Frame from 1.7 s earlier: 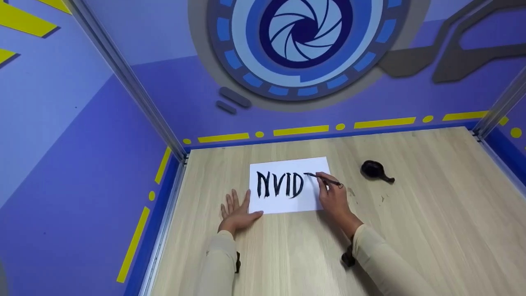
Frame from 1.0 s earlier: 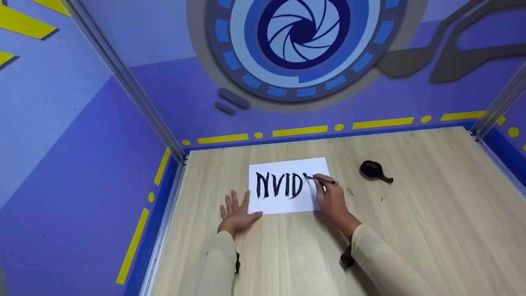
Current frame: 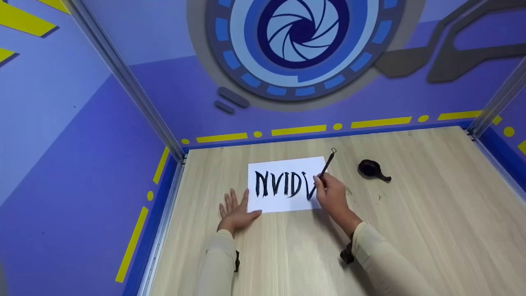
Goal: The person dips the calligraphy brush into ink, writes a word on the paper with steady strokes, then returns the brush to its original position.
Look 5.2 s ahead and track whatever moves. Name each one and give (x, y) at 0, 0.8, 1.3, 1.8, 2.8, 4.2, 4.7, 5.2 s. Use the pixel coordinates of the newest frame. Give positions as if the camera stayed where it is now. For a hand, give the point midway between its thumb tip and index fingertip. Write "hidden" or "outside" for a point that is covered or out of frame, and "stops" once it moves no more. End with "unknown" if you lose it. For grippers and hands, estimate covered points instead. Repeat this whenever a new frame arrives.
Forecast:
black calligraphy brush: (323, 173) (330, 171) (331, 174) (339, 173) (345, 174) (334, 176) (339, 173) (341, 171)
right hand: (317, 183) (325, 178) (326, 178) (333, 176) (337, 175) (329, 178) stops

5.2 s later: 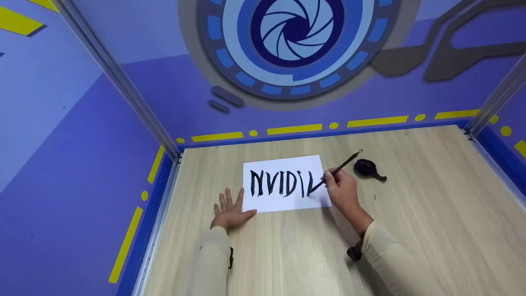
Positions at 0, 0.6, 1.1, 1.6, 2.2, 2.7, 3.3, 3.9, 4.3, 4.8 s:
black calligraphy brush: (336, 171) (343, 173) (344, 175) (340, 176) (333, 173) (331, 174) (338, 172) (347, 173) (345, 176) (341, 178)
right hand: (327, 177) (337, 173) (335, 174) (331, 176) (325, 175) (327, 180) (333, 178) (339, 177) (336, 179) (331, 181)

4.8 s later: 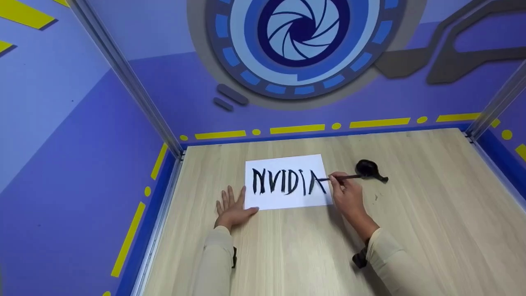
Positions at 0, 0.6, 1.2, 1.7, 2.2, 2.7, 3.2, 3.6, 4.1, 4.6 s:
black calligraphy brush: (343, 178) (339, 180) (344, 182) (359, 180) (362, 179) (374, 176) (401, 165) (399, 164) (391, 166) (389, 167)
right hand: (333, 180) (331, 182) (332, 182) (349, 179) (352, 179) (364, 177) (395, 168) (398, 165) (391, 166) (388, 166)

